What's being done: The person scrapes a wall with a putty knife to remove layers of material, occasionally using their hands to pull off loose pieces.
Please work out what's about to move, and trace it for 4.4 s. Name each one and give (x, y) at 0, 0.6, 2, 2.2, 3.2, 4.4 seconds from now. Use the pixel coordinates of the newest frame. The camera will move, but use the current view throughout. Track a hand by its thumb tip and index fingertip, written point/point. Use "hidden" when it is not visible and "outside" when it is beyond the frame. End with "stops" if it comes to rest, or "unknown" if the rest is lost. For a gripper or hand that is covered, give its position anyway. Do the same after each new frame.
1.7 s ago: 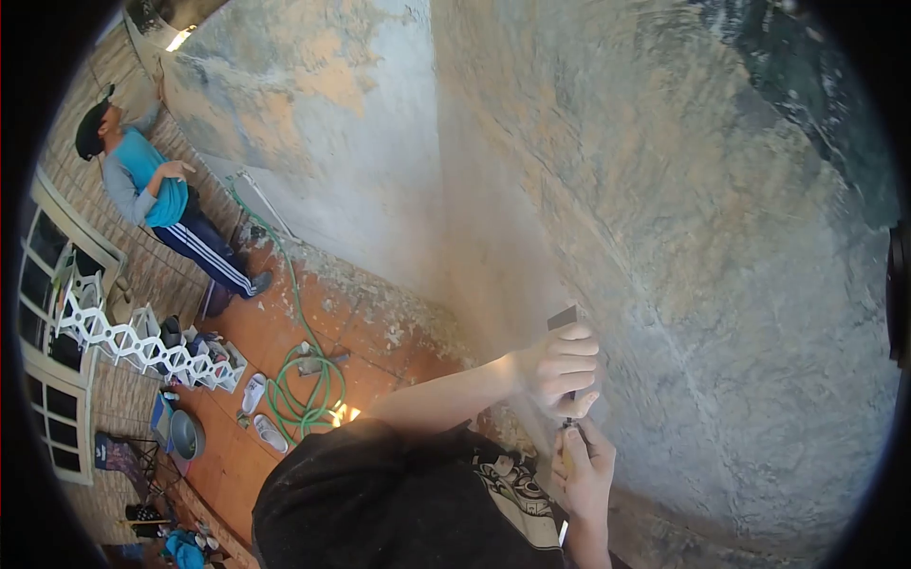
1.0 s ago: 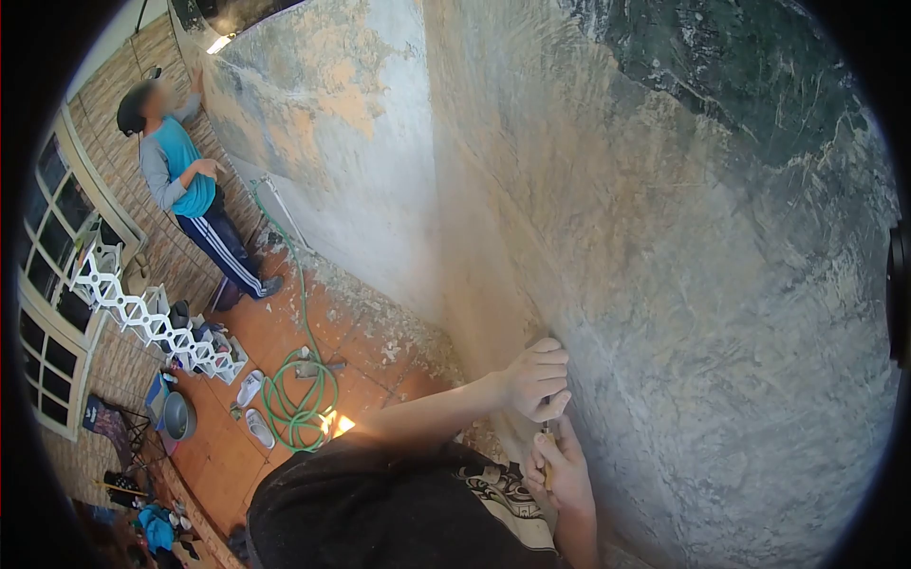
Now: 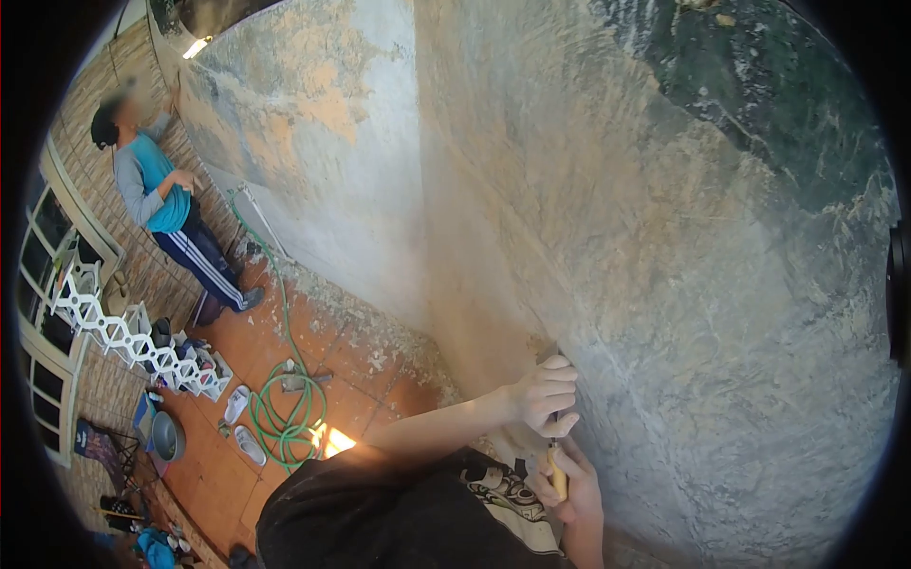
metal putty knife with yellow handle: (552, 431) (584, 440) (579, 442) (564, 433) (555, 430) (549, 406)
left hand: (575, 412)/(556, 407) (601, 419)/(578, 421) (594, 439)/(575, 432) (581, 432)/(567, 426) (570, 436)/(556, 423) (573, 401)/(553, 394)
right hand: (558, 451)/(553, 429) (581, 472)/(587, 436) (565, 477)/(556, 490) (557, 463)/(551, 479) (542, 465)/(534, 469) (548, 442)/(537, 456)

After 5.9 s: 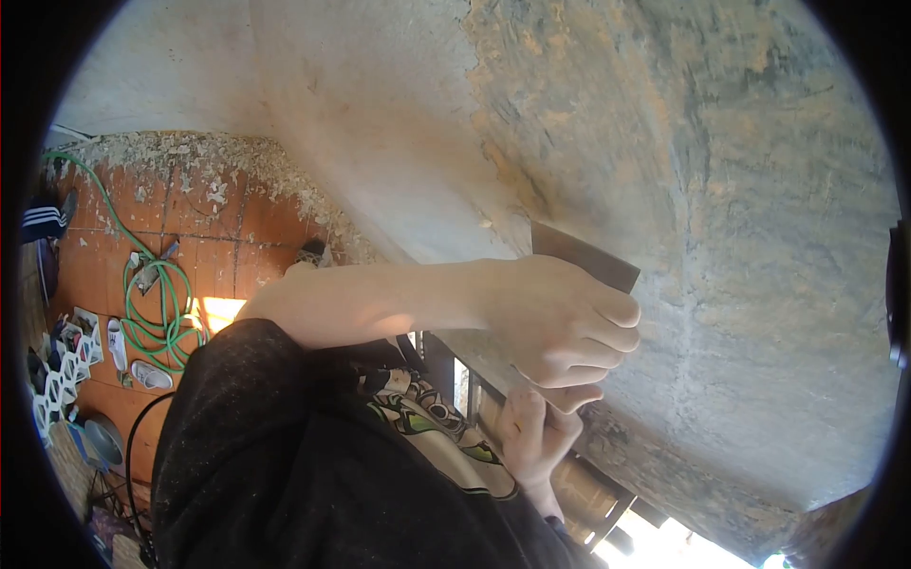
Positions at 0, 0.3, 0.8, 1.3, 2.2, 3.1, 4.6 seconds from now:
metal putty knife with yellow handle: (561, 341) (561, 330) (570, 329) (574, 340) (536, 327) (526, 301) (523, 297)
left hand: (603, 376)/(576, 348) (604, 363)/(566, 334) (613, 354)/(580, 333) (601, 356)/(574, 332) (576, 336)/(530, 320) (579, 318)/(537, 301) (573, 296)/(525, 276)
right hand: (540, 390)/(528, 391) (546, 375)/(532, 382) (557, 374)/(542, 389) (560, 379)/(542, 406) (529, 376)/(513, 394) (527, 352)/(510, 374) (517, 338)/(507, 374)

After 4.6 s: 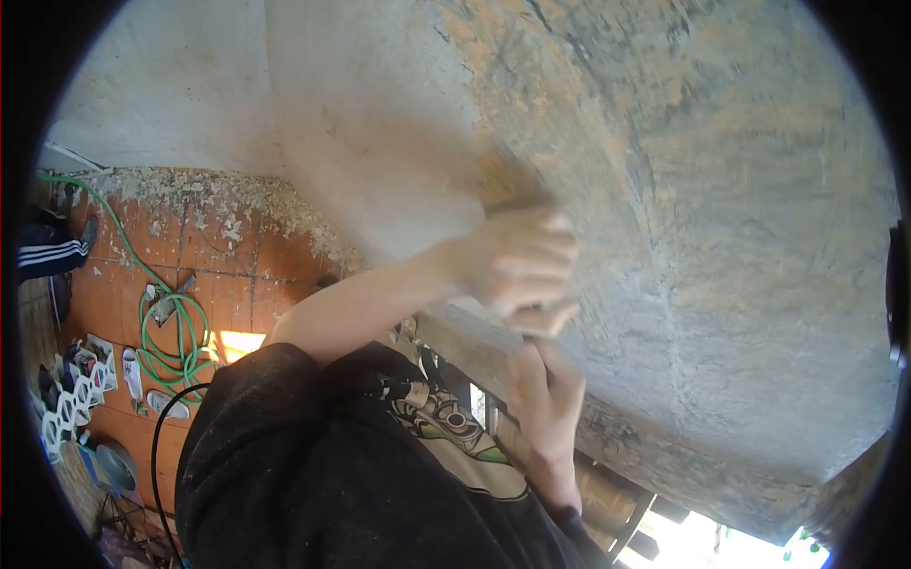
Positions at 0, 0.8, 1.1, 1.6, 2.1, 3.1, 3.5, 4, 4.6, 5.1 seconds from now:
metal putty knife with yellow handle: (530, 304) (522, 283) (521, 268) (527, 309) (520, 284) (472, 231) (451, 233) (442, 231) (438, 240) (424, 233)
left hand: (570, 299)/(530, 286) (569, 289)/(527, 277) (569, 285)/(529, 268) (573, 316)/(535, 303) (567, 274)/(522, 262) (483, 249)/(480, 238) (475, 261)/(458, 246) (476, 254)/(467, 246) (454, 262)/(451, 255) (407, 202)/(412, 207)
right hand: (528, 340)/(521, 371) (521, 336)/(511, 365) (521, 315)/(515, 347) (525, 359)/(519, 383) (520, 325)/(506, 361) (435, 260)/(430, 264) (413, 259)/(408, 254) (414, 248)/(400, 259) (410, 257)/(396, 265) (407, 242)/(377, 269)

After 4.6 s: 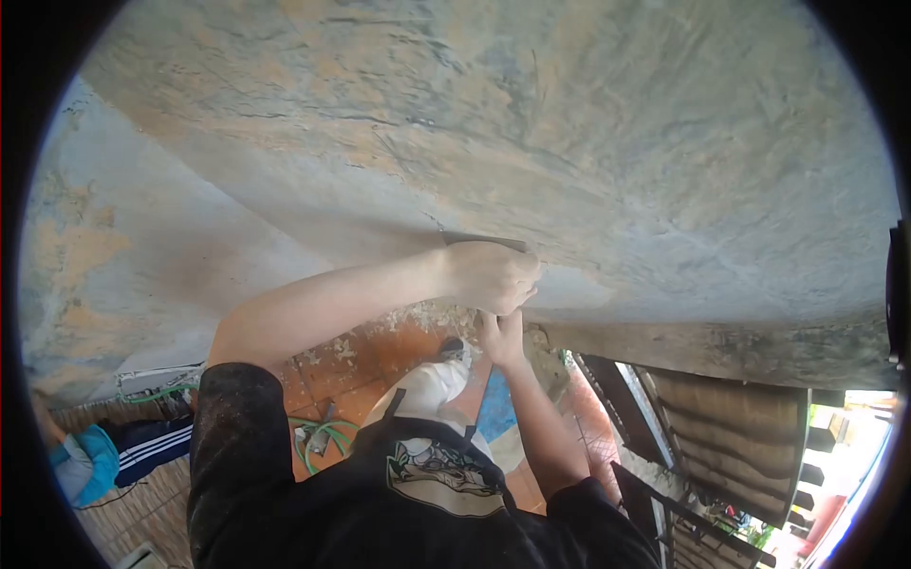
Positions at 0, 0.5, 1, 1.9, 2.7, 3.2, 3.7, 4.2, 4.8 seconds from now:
metal putty knife with yellow handle: (492, 279) (479, 280) (499, 272) (518, 295) (539, 280) (526, 283) (516, 276) (532, 272) (546, 268)
left hand: (512, 291)/(505, 288) (448, 268)/(456, 268) (452, 247)/(477, 257) (477, 257)/(501, 263) (481, 247)/(512, 250) (476, 243)/(511, 251) (466, 233)/(501, 237) (477, 231)/(514, 236) (473, 227)/(520, 231)
right hand: (482, 303)/(476, 314) (471, 294)/(463, 327) (494, 289)/(498, 277) (519, 329)/(519, 325) (550, 317)/(537, 299) (540, 324)/(529, 308) (539, 322)/(530, 315) (555, 314)/(548, 329) (575, 322)/(568, 293)

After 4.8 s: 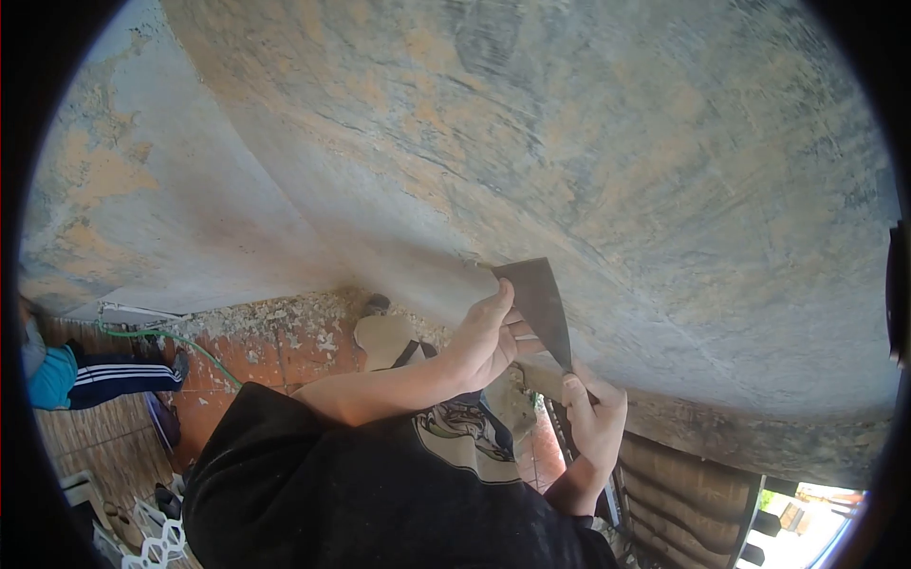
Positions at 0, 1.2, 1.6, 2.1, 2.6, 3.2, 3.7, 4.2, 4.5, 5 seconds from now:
metal putty knife with yellow handle: (549, 324) (521, 314) (520, 307) (524, 299) (546, 310) (547, 299) (542, 294) (499, 283) (485, 275) (538, 292)
left hand: (495, 273)/(535, 285) (472, 262)/(517, 277) (465, 255)/(510, 276) (465, 255)/(518, 269) (472, 257)/(525, 272) (475, 251)/(533, 267) (480, 258)/(536, 285) (456, 251)/(507, 265) (448, 243)/(500, 253) (477, 254)/(532, 279)
right hand: (563, 377)/(563, 350) (542, 374)/(541, 346) (541, 368)/(537, 335) (551, 361)/(545, 332) (564, 369)/(552, 338) (589, 360)/(578, 325) (585, 365)/(571, 327) (555, 362)/(546, 324) (543, 354)/(537, 314) (588, 376)/(585, 341)

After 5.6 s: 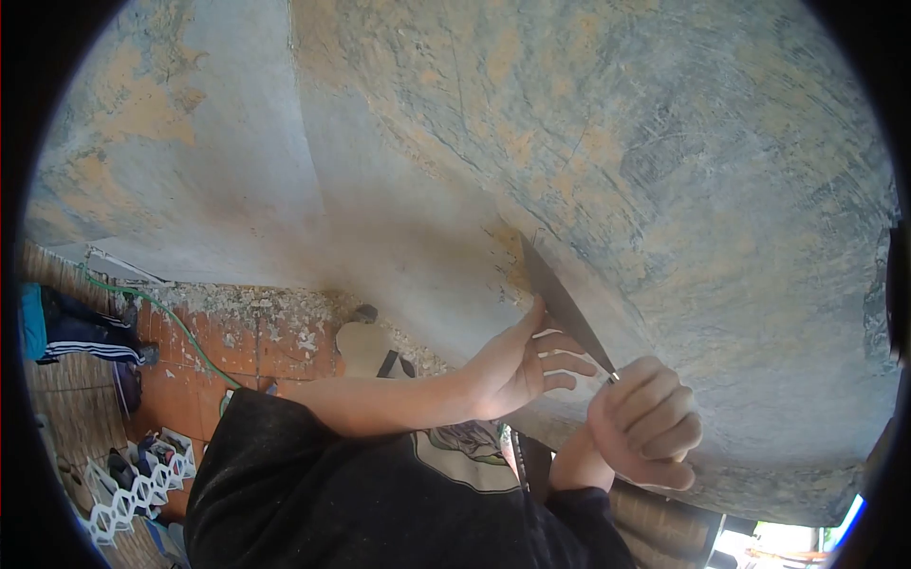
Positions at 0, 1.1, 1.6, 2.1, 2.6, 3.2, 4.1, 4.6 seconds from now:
metal putty knife with yellow handle: (579, 327) (518, 362) (597, 544) (493, 342) (536, 345) (492, 303) (383, 280) (345, 304)
left hand: (535, 297)/(573, 326) (353, 358)/(343, 398) (331, 408)/(320, 440) (310, 383)/(306, 416) (353, 368)/(342, 404) (344, 381)/(325, 416) (283, 394)/(275, 409) (238, 375)/(250, 397)
right hand: (715, 473)/(658, 442) (460, 501)/(490, 525) outside (529, 366)/(529, 375) (552, 371)/(545, 392) (503, 335)/(504, 351) (438, 306)/(444, 347) (314, 293)/(345, 316)

